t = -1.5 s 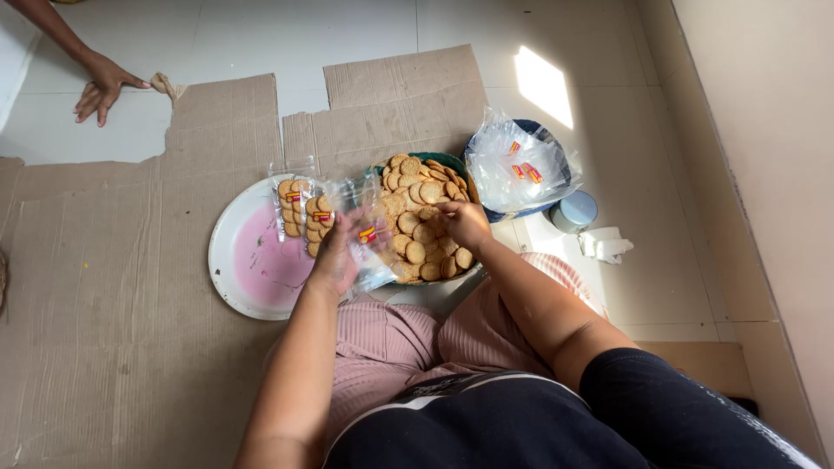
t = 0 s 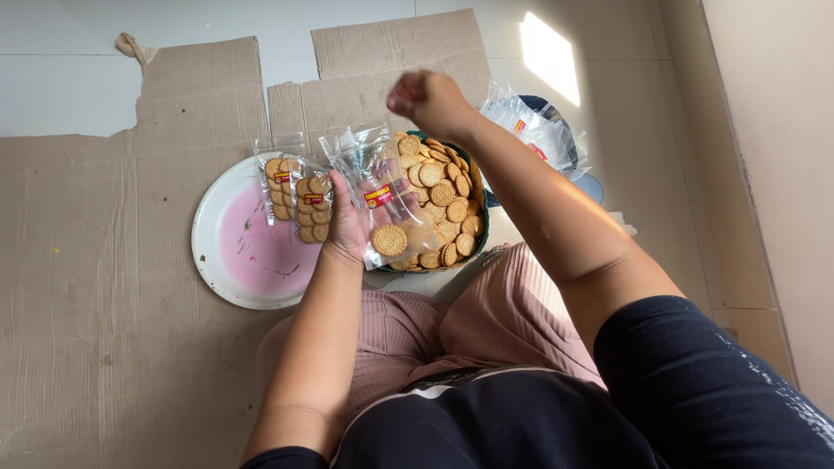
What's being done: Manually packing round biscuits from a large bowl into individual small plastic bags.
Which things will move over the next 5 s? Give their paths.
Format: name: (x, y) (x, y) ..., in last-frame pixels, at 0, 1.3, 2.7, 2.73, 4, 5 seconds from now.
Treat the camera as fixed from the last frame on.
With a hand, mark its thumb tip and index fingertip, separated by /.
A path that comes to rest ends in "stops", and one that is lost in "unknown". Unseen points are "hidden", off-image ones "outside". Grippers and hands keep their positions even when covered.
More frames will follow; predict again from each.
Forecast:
clear plastic bag with red and yellow label: (375, 198) (385, 203) (377, 184) (376, 184) (361, 188) (369, 185)
round biscuit: (388, 240) (389, 242) (338, 195) (339, 197) (321, 186) (330, 183)
round biscuit: hidden (429, 128) (381, 186) (381, 186) (364, 196) (363, 193)
left hand: (332, 176)/(394, 169) (343, 173)/(401, 173) (356, 204)/(370, 205) (359, 205)/(373, 207) (333, 197)/(325, 187) (337, 195)/(333, 189)
right hand: (387, 104)/(390, 107) (438, 138)/(443, 117) (411, 194)/(405, 185) (412, 191)/(405, 184) (393, 189)/(379, 181) (382, 203)/(381, 178)

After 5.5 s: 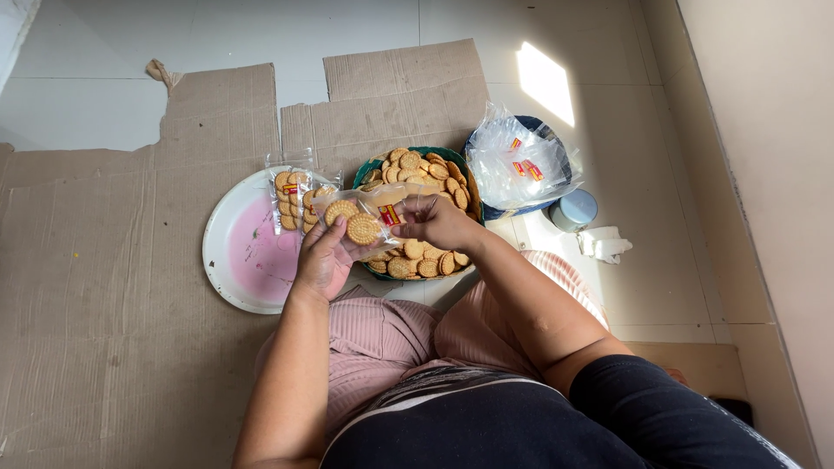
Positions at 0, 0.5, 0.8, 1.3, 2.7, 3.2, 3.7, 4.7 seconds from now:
clear plastic bag with red and yellow label: (378, 216) (384, 220) (393, 217) (399, 211) (355, 209) (342, 216) (355, 224) (369, 230)
round biscuit: (341, 214) (347, 222) (366, 252) hidden (319, 234) (305, 238) (313, 239) (332, 242)
round biscuit: (364, 228) (370, 236) (388, 247) (398, 249) (336, 249) (321, 253) (326, 256) (344, 260)
round biscuit: hidden hidden hidden hidden hidden (433, 190) (432, 171) (361, 234)
left hand: (343, 213)/(348, 203) (350, 216)/(356, 199) (374, 231)/(383, 224) (397, 251)/(399, 239) (326, 232)/(321, 214) (312, 238)/(308, 219) (320, 240)/(318, 220) (343, 243)/(336, 222)
right hand: (394, 234)/(387, 218) (403, 229)/(394, 220) (403, 222)/(405, 208) (390, 196)/(394, 193) (404, 270)/(416, 242) (438, 194)/(440, 187) (440, 177)/(438, 174) (405, 235)/(398, 223)

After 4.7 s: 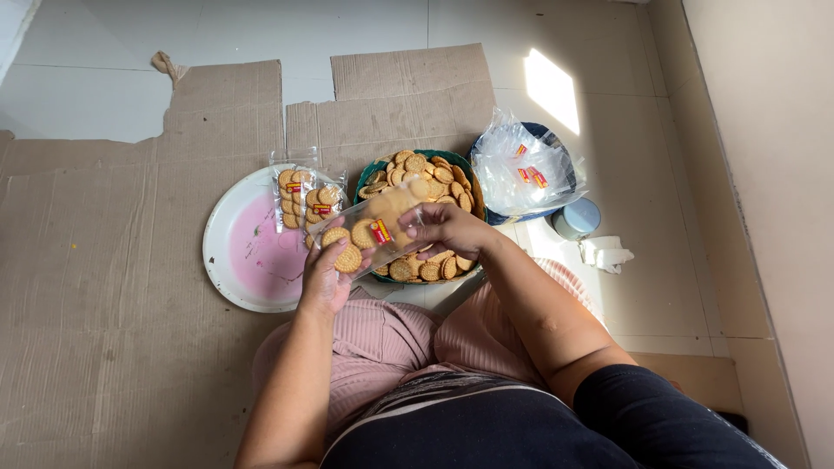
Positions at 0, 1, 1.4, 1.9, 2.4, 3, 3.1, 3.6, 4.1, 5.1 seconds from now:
clear plastic bag with red and yellow label: (373, 229) (386, 229) (389, 226) (386, 225) (370, 215) (358, 209) (359, 209) (354, 209) (363, 221) (377, 227)
round biscuit: (335, 240) (349, 239) (355, 239) (350, 241) (328, 236) (315, 235) (315, 235) (310, 233) (318, 239) (333, 235)
round biscuit: (347, 258) (362, 257) (371, 257) (367, 260) (347, 251) (337, 250) (337, 249) (331, 249) (336, 256) (349, 254)
round biscuit: (365, 233) (378, 231) (382, 228) (369, 227) (348, 221) (334, 220) (336, 220) (330, 219) (340, 226) (358, 226)
round biscuit: hidden hidden hidden hidden hidden hidden hidden hidden (422, 180) (407, 227)
left hand: (346, 241)/(339, 220) (375, 244)/(355, 219) (380, 239)/(374, 227) (369, 234)/(366, 230) (346, 224)/(342, 217) (331, 227)/(332, 218) (333, 226)/(330, 216) (328, 224)/(326, 214) (338, 234)/(334, 223) (355, 229)/(352, 220)
right hand: (408, 235)/(401, 223) (395, 247)/(396, 231) (395, 232)/(397, 222) (408, 235)/(392, 221) (414, 188)/(414, 191) (395, 251)/(406, 231) (393, 257)/(407, 234) (414, 215)/(416, 210) (427, 182)/(438, 173) (407, 238)/(394, 210)

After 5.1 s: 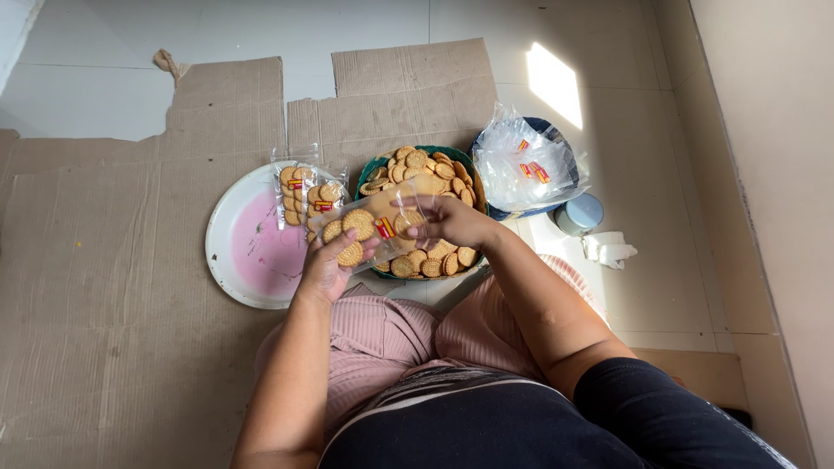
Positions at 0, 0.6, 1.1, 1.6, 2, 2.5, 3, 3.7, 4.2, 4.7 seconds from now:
clear plastic bag with red and yellow label: (378, 225) (381, 228) (379, 225) (381, 226) (384, 228) (368, 216) (357, 215) (358, 224) (375, 232) (373, 237)
round biscuit: (334, 233) (338, 234) (338, 232) (340, 233) (342, 236) (325, 237) (316, 238) (313, 241) (331, 244) (332, 244)
round biscuit: (349, 253) (354, 254) (352, 252) (353, 255) (357, 260) (344, 255) (337, 257) (332, 261) (348, 265) (345, 266)
round biscuit: (358, 224) (363, 227) (362, 223) (364, 224) (366, 225) (345, 221) (333, 223) (334, 228) (353, 233) (354, 234)
round biscuit: (408, 225) (397, 236) (384, 233) (374, 241) (377, 247) (357, 238) (348, 238) (348, 247) (365, 253) (362, 256)
round biscuit: hidden hidden hidden hidden hidden hidden hidden (444, 178) (420, 202) (416, 235)
left hand: (356, 228)/(353, 218) (363, 229)/(358, 219) (361, 226)/(356, 220) (364, 229)/(359, 219) (368, 235)/(363, 224) (343, 226)/(342, 219) (333, 230)/(333, 222) (333, 234)/(332, 222) (352, 241)/(350, 231) (354, 241)/(351, 232)
right hand: (408, 236)/(395, 208) (415, 239)/(400, 221) (406, 235)/(399, 219) (422, 238)/(399, 229) (423, 250)/(392, 224) (433, 181)/(427, 173) (405, 251)/(407, 240) (459, 171)/(453, 170) (425, 200)/(428, 185) (424, 227)/(422, 211)

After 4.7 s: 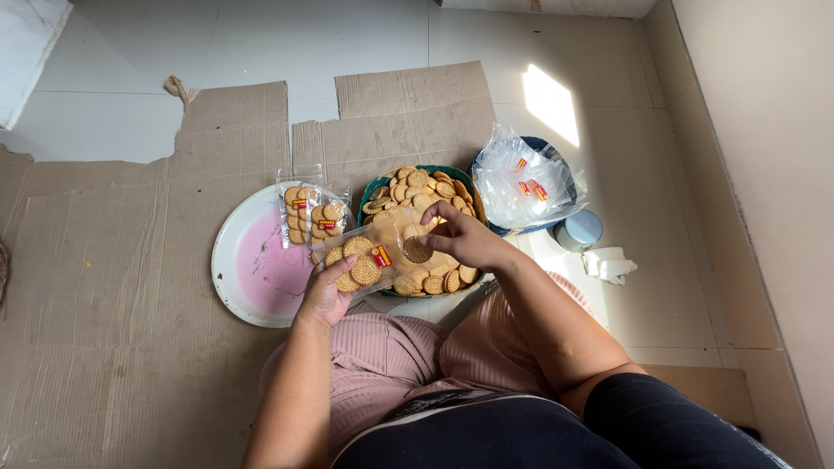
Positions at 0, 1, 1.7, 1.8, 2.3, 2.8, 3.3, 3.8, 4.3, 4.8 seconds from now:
clear plastic bag with red and yellow label: (375, 251) (386, 250) (393, 255) (394, 256) (373, 242) (371, 252) (368, 251) (376, 255) (381, 263) (380, 265)
round biscuit: (335, 258) (345, 254) (357, 264) (358, 265) (335, 264) (334, 272) (331, 272) (336, 273) (344, 274) (343, 276)
round biscuit: (348, 280) (358, 277) (373, 288) (375, 289) (354, 283) (350, 291) (348, 290) (353, 292) (359, 295) (359, 296)
round biscuit: (357, 249) (369, 245) (377, 253) (377, 254) (350, 251) (347, 259) (343, 258) (351, 261) (362, 263) (361, 264)
round biscuit: (365, 270) (376, 267) (390, 274) (391, 275) (365, 267) (361, 276) (358, 275) (365, 278) (374, 284) (373, 286)
round biscuit: (417, 249) (424, 237) (398, 246) (397, 249) (366, 239) (364, 251) (360, 249) (368, 253) (380, 258) (378, 259)
round biscuit: hidden hidden hidden hidden hidden hidden (442, 242) (439, 215) (411, 260) (403, 268)
left hand: (356, 255)/(354, 247) (367, 252)/(364, 242) (381, 262)/(377, 256) (383, 262)/(378, 256) (356, 256)/(352, 251) (350, 266)/(347, 260) (348, 264)/(345, 258) (357, 271)/(351, 263) (367, 273)/(360, 264) (367, 274)/(359, 265)
right hand: (425, 241)/(423, 226) (435, 248)/(430, 237) (416, 261)/(412, 240) (418, 260)/(412, 244) (437, 204)/(436, 196) (456, 284)/(452, 273) (446, 239)/(446, 231) (442, 216)/(449, 206) (398, 245)/(396, 252) (404, 268)/(393, 256)

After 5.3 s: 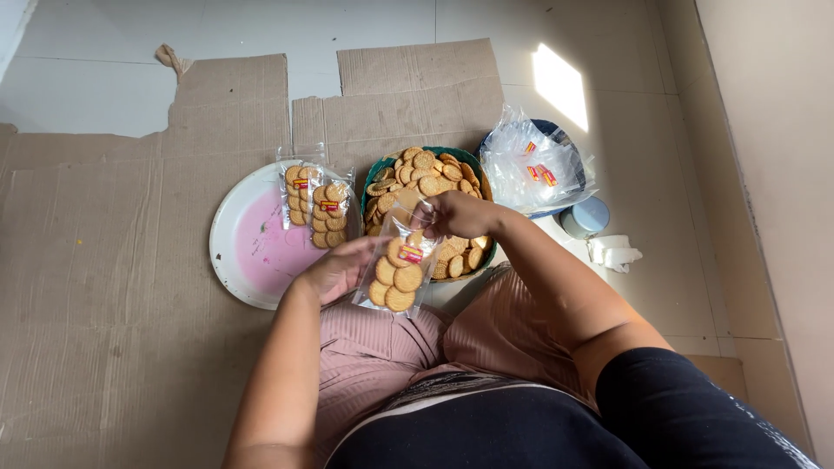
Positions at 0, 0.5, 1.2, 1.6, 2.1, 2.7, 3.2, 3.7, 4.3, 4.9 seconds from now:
clear plastic bag with red and yellow label: (401, 257) (396, 245) (402, 238) (376, 237) (378, 237) (391, 246) (396, 251) (407, 255) (383, 248) (382, 252)
round biscuit: (378, 293) (373, 279) (384, 277) (365, 278) (377, 280) (380, 289) (380, 290) (391, 296) (375, 291) (372, 294)
round biscuit: (400, 298) (393, 281) (405, 280) (387, 277) (398, 274) (402, 290) (401, 290) (412, 299) (398, 290) (395, 293)
round biscuit: (386, 271) (378, 255) (369, 258) (363, 260) (371, 262) (379, 272) (380, 274) (391, 279) (373, 273) (370, 277)
round biscuit: (408, 278) (399, 266) (407, 264) (385, 263) (392, 261) (401, 274) (403, 277) (413, 283) (395, 276) (392, 280)
round biscuit: (397, 251) (388, 237) (387, 235) (363, 238) (365, 240) (379, 247) (383, 248) (392, 256) hidden hidden
round biscuit: (416, 248) (408, 240) (408, 238) (386, 241) (387, 240) (402, 250) (405, 255) (416, 259) (394, 253) (391, 257)
round biscuit: hidden hidden hidden hidden hidden (435, 173) (397, 211) (402, 237) (374, 235) (370, 240)
left hand: (373, 251)/(393, 239) (402, 261)/(400, 236) (408, 248)/(404, 228) (376, 245)/(375, 229) (382, 244)/(378, 228) (400, 261)/(393, 233) (408, 262)/(402, 238) (418, 270)/(415, 237) (387, 243)/(388, 230) (390, 245)/(388, 226)
right hand: (424, 235)/(413, 227) (419, 234)/(405, 222) (410, 221)/(408, 210) (408, 168)/(410, 170) (420, 240)/(432, 224) (441, 172)/(439, 161) (399, 207)/(394, 200) (403, 231)/(399, 220) (394, 183)/(393, 174) (434, 238)/(437, 232)

